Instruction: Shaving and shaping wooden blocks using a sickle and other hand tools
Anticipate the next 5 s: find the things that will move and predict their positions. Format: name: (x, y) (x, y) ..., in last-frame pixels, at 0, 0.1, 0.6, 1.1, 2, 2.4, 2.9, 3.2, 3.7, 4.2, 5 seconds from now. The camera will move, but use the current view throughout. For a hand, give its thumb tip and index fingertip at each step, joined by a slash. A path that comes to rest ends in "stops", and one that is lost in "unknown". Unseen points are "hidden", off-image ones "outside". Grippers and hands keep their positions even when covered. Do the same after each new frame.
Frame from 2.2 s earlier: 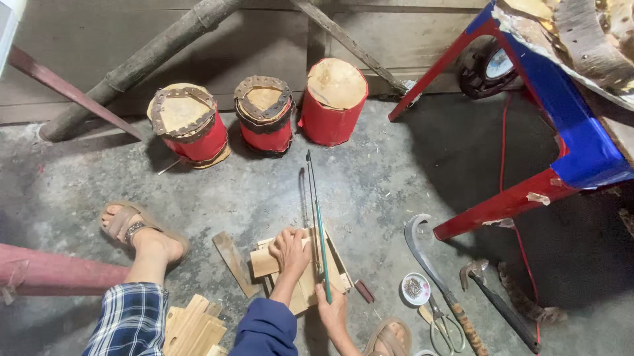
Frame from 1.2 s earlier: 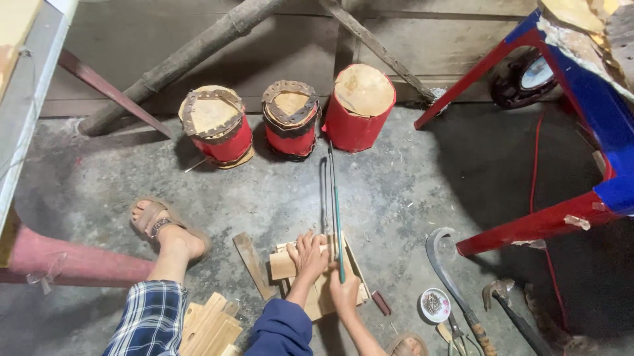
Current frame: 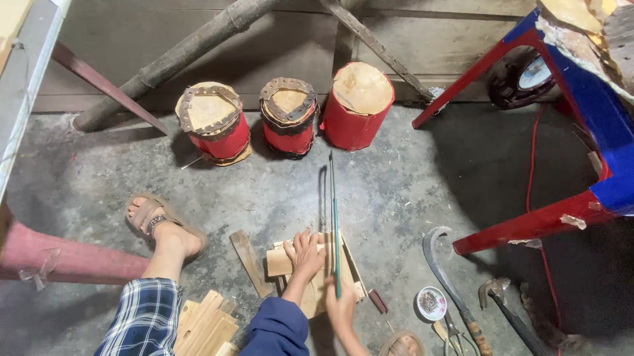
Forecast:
teal hacksaw: (336, 225) (334, 210) (331, 218) (335, 229) (334, 237) (331, 234) (335, 242) (330, 216) (332, 227) (333, 237) (332, 224)
right hand: (332, 285)/(324, 284) (332, 270)/(324, 266) (330, 275)/(327, 277) (332, 289)/(324, 289) (330, 300)/(323, 299) (329, 295)/(325, 297) (330, 307)/(323, 305) (329, 275)/(325, 280) (328, 292)/(321, 290) (329, 300)/(321, 300) (330, 281)/(324, 282)

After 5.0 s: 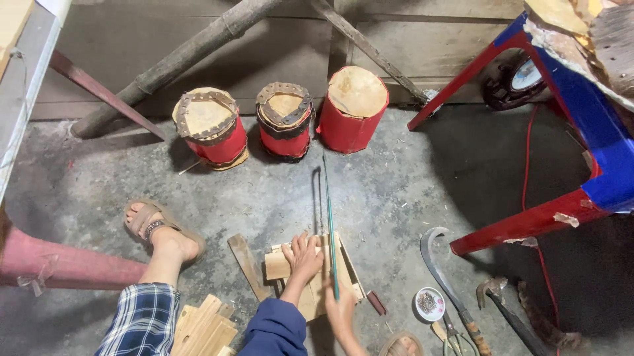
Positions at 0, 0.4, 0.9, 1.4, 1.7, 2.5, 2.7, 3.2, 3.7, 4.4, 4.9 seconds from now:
teal hacksaw: (331, 227) (327, 220) (329, 225) (333, 242) (330, 244) (334, 241) (332, 243) (331, 246) (327, 248) (326, 234) (327, 218)
left hand: (318, 254)/(319, 247) (314, 256)/(319, 242) (315, 251)/(318, 241) (312, 261)/(318, 245) (295, 269)/(277, 246) (298, 287)/(274, 271) (289, 287)/(272, 269) (306, 270)/(297, 241) (310, 265)/(310, 235) (314, 263)/(317, 254) (315, 262)/(313, 249)
right hand: (329, 285)/(323, 286) (327, 277)/(320, 276) (327, 286)/(321, 284) (331, 310)/(324, 308) (332, 310)/(325, 307) (332, 307)/(323, 304) (330, 308)/(322, 305) (331, 311)/(325, 309) (328, 311)/(323, 309) (327, 295)/(322, 296) (329, 277)/(322, 276)

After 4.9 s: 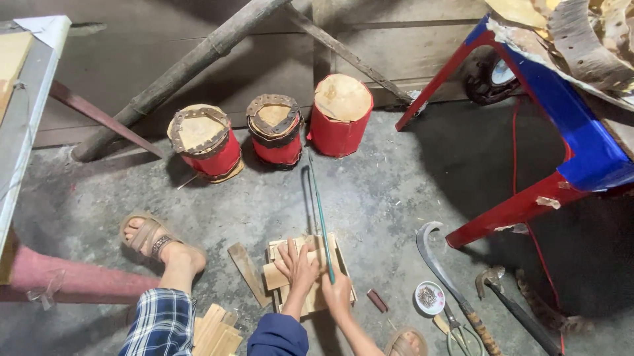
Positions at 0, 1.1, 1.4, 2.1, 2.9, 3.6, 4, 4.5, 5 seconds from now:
teal hacksaw: (322, 219) (327, 243) (326, 234) (322, 216) (325, 221) (330, 246) (329, 246) (327, 241) (325, 228)
right hand: (328, 275)/(321, 275) (329, 305)/(323, 304) (328, 295)/(323, 295) (329, 272)/(321, 272) (331, 276)/(323, 275) (331, 312)/(325, 308) (332, 310)/(324, 307) (329, 299)/(326, 297) (330, 288)/(324, 286)

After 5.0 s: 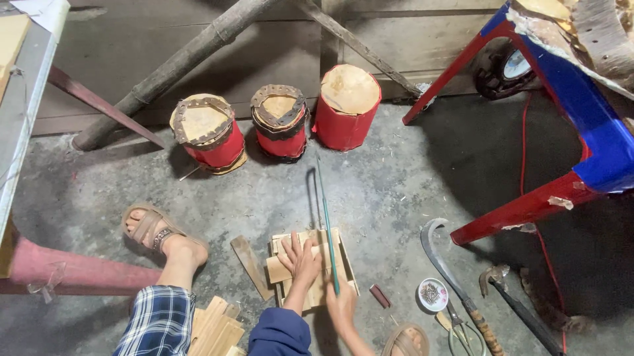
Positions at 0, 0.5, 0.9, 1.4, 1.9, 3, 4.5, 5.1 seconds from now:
teal hacksaw: (328, 224) (327, 213) (328, 216) (328, 212) (328, 220) (327, 214) (330, 239) (335, 231)
right hand: (332, 284)/(326, 283) (332, 271)/(326, 268) (332, 275)/(326, 272) (332, 268)/(323, 265) (331, 280)/(331, 275) (332, 272)/(328, 273) (331, 305)/(327, 300) (341, 288)/(338, 288)

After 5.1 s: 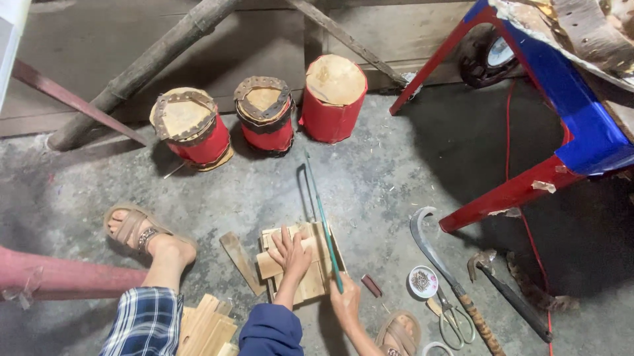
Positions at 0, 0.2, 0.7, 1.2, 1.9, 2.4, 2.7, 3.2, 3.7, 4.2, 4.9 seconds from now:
teal hacksaw: (324, 222) (335, 228) (394, 243) (396, 261) (383, 254) (389, 245) (393, 235) (394, 225) stops
light curved wooden slat: (287, 257) (293, 254) (293, 253) (296, 253) (296, 253) (296, 253) (296, 253) (296, 253) (296, 253) (293, 250) (316, 228)
folded maroon sandpaper: (371, 286) (371, 286) (371, 286) (371, 286) (371, 286) (371, 286) (371, 286) (371, 286) (371, 286) (371, 287) (389, 228)
left hand: (306, 252)/(306, 242) (301, 251)/(307, 240) (256, 252)/(255, 246) (238, 272)/(234, 268) (251, 283)/(244, 280) (246, 288)/(244, 284) (244, 290)/(244, 285) (244, 291)/(242, 287) (245, 280)/(242, 278) (268, 258)/(248, 247) (279, 243)/(274, 238)
right hand: (332, 279)/(329, 279) (343, 278)/(336, 277) (382, 267)/(377, 266) (380, 274)/(379, 269) (378, 279)/(383, 281) (391, 269)/(397, 270) (393, 264)/(407, 254) (397, 261)/(406, 248) (395, 259)/(404, 248) (362, 290)/(379, 282) (389, 234)/(387, 228)

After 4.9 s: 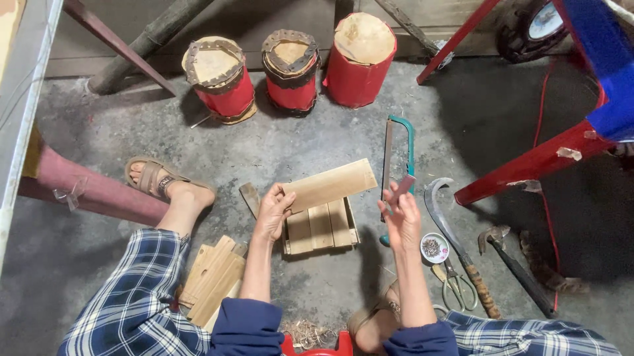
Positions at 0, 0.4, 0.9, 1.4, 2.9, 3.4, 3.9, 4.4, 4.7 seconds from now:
light curved wooden slat: (330, 185) (344, 206) (332, 200) (342, 205) (331, 199) (340, 204) (340, 195) (344, 198) (344, 202)
folded maroon sandpaper: (402, 189) (395, 188) (401, 187) (376, 189) (339, 201) (368, 172) (354, 183) (367, 159) (368, 163)
left hand: (294, 195)/(290, 190) (307, 205)/(324, 201) (330, 221)/(330, 195) (340, 216)/(337, 189) (315, 190)/(340, 203) (330, 199)/(346, 206) (338, 199)/(338, 187) (339, 199)/(336, 187) (339, 205)/(341, 193)
right hand: (402, 195)/(400, 190) (393, 195)/(391, 191) (399, 193)/(398, 191) (377, 195)/(380, 187) (349, 208)/(344, 201) (371, 178)/(370, 173) (350, 188)/(356, 201) (366, 163)/(373, 176) (367, 166)/(373, 180)

